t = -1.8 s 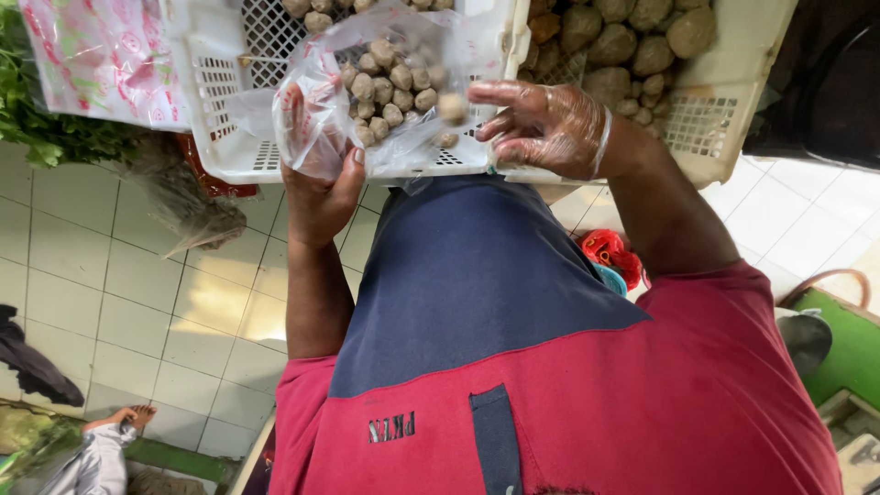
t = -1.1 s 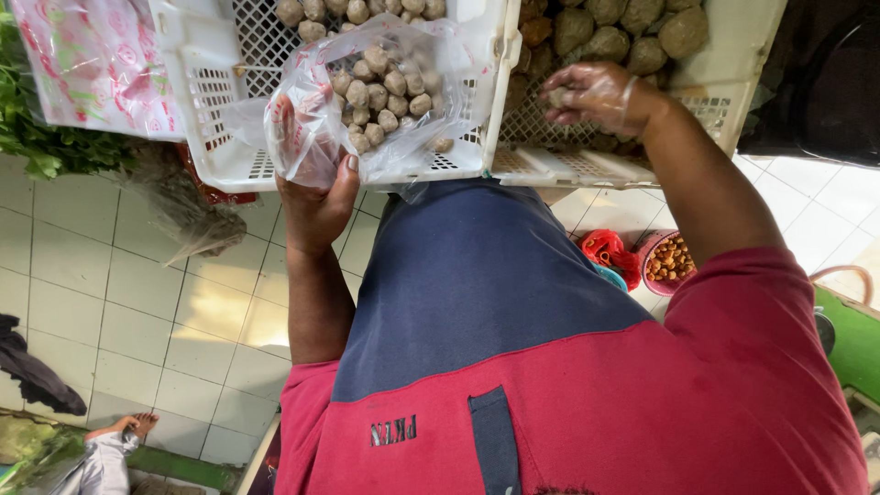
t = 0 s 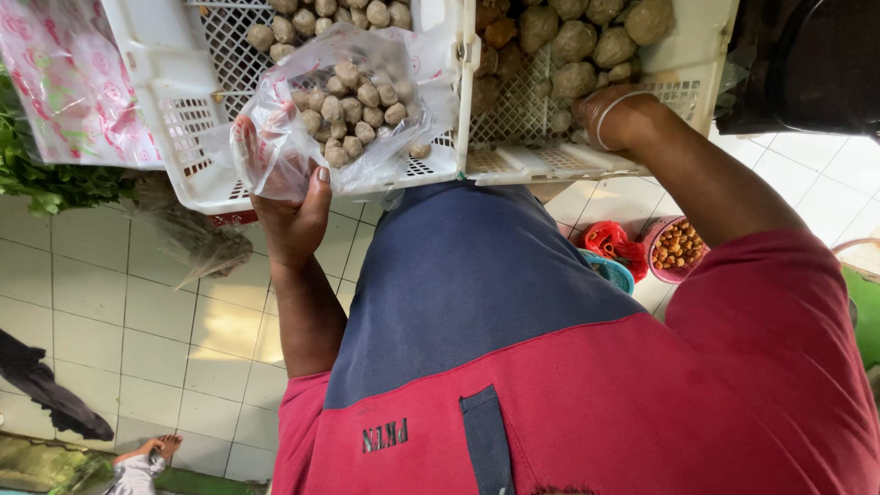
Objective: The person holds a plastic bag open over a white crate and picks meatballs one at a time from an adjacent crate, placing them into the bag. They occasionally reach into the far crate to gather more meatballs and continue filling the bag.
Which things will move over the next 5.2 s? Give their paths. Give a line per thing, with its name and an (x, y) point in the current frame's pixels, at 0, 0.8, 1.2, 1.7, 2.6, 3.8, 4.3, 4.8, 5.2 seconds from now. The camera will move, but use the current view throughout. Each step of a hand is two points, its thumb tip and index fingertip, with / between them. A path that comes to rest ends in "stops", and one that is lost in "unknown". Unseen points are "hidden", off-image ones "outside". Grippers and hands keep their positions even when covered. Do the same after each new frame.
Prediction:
left hand: (320, 174)/(252, 120) (326, 172)/(265, 117) (333, 165)/(278, 104) (326, 175)/(281, 124) (332, 163)/(278, 111) (322, 177)/(262, 128) (322, 171)/(264, 118) (324, 176)/(250, 123) (323, 176)/(252, 122)
right hand: (590, 132)/(583, 116) (541, 115)/(536, 99) (549, 129)/(539, 115) (545, 57)/(544, 47) (453, 135)/(451, 126) (601, 126)/(591, 125) (497, 123)/(500, 114) (607, 77)/(607, 59) (615, 78)/(623, 54)

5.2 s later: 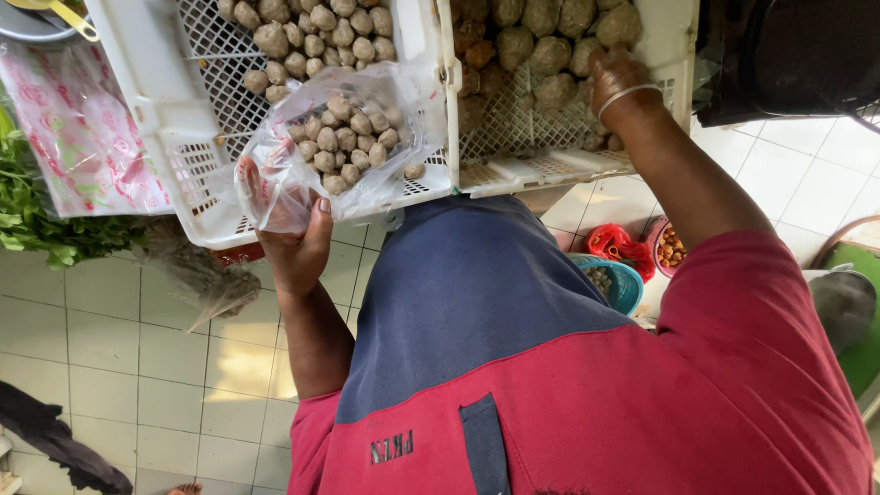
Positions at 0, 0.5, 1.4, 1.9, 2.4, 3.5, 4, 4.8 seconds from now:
left hand: (323, 205)/(253, 161) (329, 196)/(271, 152) (325, 205)/(260, 161) (331, 183)/(273, 137) (331, 180)/(264, 130) (326, 209)/(259, 159) (332, 198)/(266, 149) (325, 212)/(250, 168)
right hand: (594, 88)/(598, 65) (536, 105)/(536, 84) (589, 116)/(593, 93) (597, 113)/(590, 100) (471, 88)/(464, 84) (627, 131)/(626, 124) (510, 153)/(494, 109) (602, 139)/(601, 127)

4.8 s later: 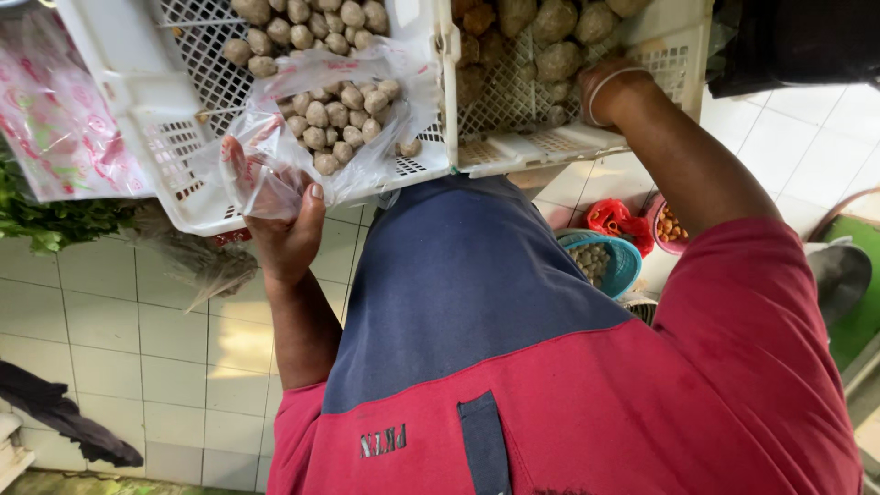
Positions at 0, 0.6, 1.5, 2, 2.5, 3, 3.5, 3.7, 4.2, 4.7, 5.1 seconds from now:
clear plastic bag of meatballs: (327, 121) (331, 121) (331, 120) (331, 119) (342, 125) (345, 122) (342, 122) (348, 121) (333, 119) (311, 118) (310, 120)
left hand: (316, 193)/(235, 148) (324, 184)/(260, 130) (326, 179)/(256, 125) (346, 166)/(290, 115) (339, 188)/(269, 143) (341, 186)/(275, 139) (339, 192)/(267, 150) (344, 189)/(279, 139) (350, 175)/(287, 120) (356, 173)/(304, 110) (355, 172)/(305, 110)
right hand: (600, 113)/(600, 101) (470, 137)/(442, 88) (588, 88)/(571, 72) (531, 79)/(532, 67) (571, 101)/(571, 84) (495, 120)/(488, 101) (662, 27)/(668, 24) (614, 54)/(612, 41) (395, 120)/(384, 98) (378, 111)/(357, 78) (386, 89)/(359, 71)

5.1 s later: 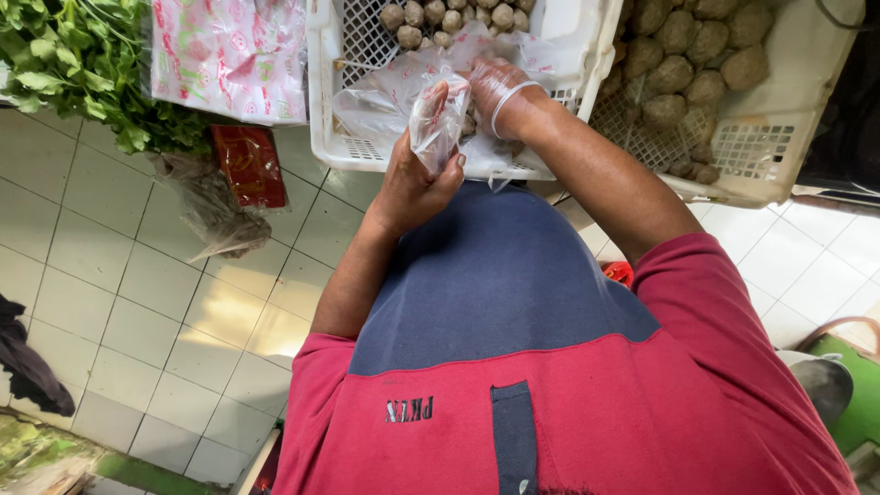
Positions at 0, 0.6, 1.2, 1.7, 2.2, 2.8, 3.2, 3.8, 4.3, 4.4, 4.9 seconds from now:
clear plastic bag of meatballs: (440, 99) (445, 91) (450, 99) (466, 107) (455, 101) (461, 96) (480, 94) (423, 62) stops
left hand: (455, 161)/(440, 89) (450, 161)/(434, 90) (442, 163)/(407, 92) (445, 167)/(408, 95) (422, 163)/(377, 106) (426, 149)/(417, 106) (455, 140)/(454, 104) (463, 187)/(422, 159) (355, 259)/(342, 240) (320, 288)/(308, 271) (348, 365)/(349, 362)
right hand: (482, 100)/(462, 77) (444, 93)/(441, 52) (443, 88)/(430, 70) (688, 105)/(662, 100) (690, 180)/(674, 163) (702, 137)/(699, 123) (664, 140)/(668, 135) (641, 76)/(636, 72) (683, 2)/(671, 11) (549, 108)/(550, 113) (258, 227)/(264, 225)

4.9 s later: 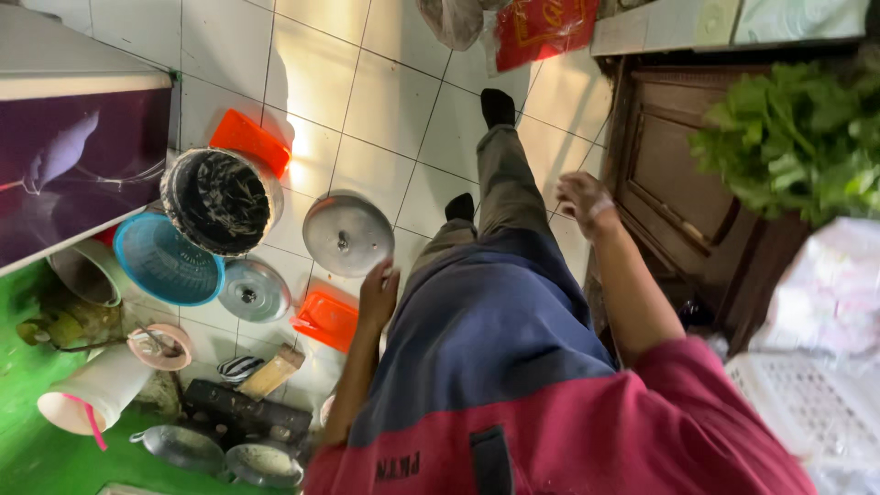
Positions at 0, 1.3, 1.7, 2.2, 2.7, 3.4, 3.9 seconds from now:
clear plastic bag of meatballs: (806, 470) (806, 470) (806, 470) (806, 470) (806, 470) (779, 480) (752, 452)
left hand: (398, 274)/(392, 262) (441, 254)/(442, 251) (440, 257)/(442, 254) (419, 244)/(421, 235) (534, 257)/(544, 224) (728, 481)/(823, 494) (728, 451)/(776, 462)
right hand: (559, 177)/(556, 175) (452, 8)/outside (460, 24)/outside (529, 148)/(546, 136) (597, 371)/(609, 364) outside (664, 489)/(677, 484)

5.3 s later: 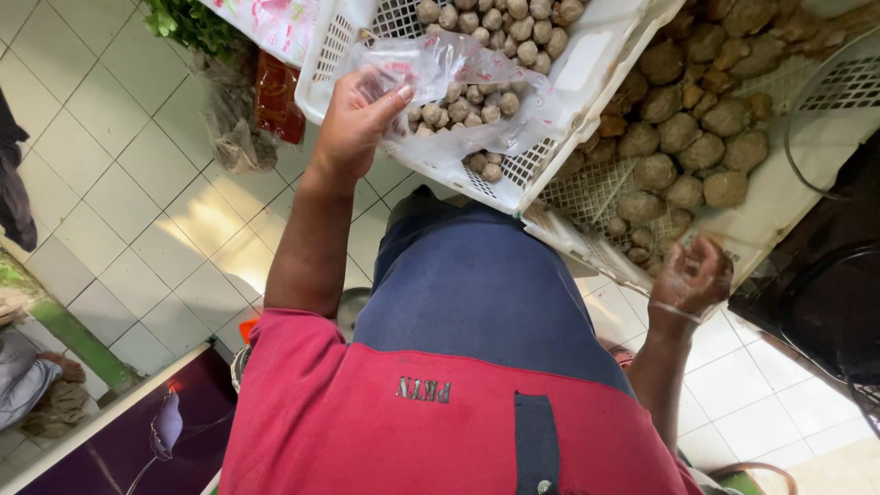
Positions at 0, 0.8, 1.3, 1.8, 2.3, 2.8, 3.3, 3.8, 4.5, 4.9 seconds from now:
clear plastic bag of meatballs: (461, 99) (444, 144) (466, 126) (451, 124) (449, 112) (457, 110) (456, 111) (445, 109) (449, 115) (435, 115)
left hand: (408, 89)/(411, 74) (292, 154)/(331, 125) (405, 103)/(399, 21) (403, 119)/(380, 54) (404, 125)/(388, 55) (407, 128)/(407, 65) (415, 134)/(424, 67) (413, 149)/(416, 77) (404, 141)/(409, 71) (388, 144)/(397, 76)
right hand: (676, 244)/(691, 240) (521, 207)/(526, 218) (520, 193)/(525, 185) (495, 202)/(518, 187) (614, 176)/(635, 146) (613, 174)/(627, 155) (636, 150)/(658, 122) (461, 141)/(465, 111) (614, 170)/(611, 143) (467, 141)/(465, 117)

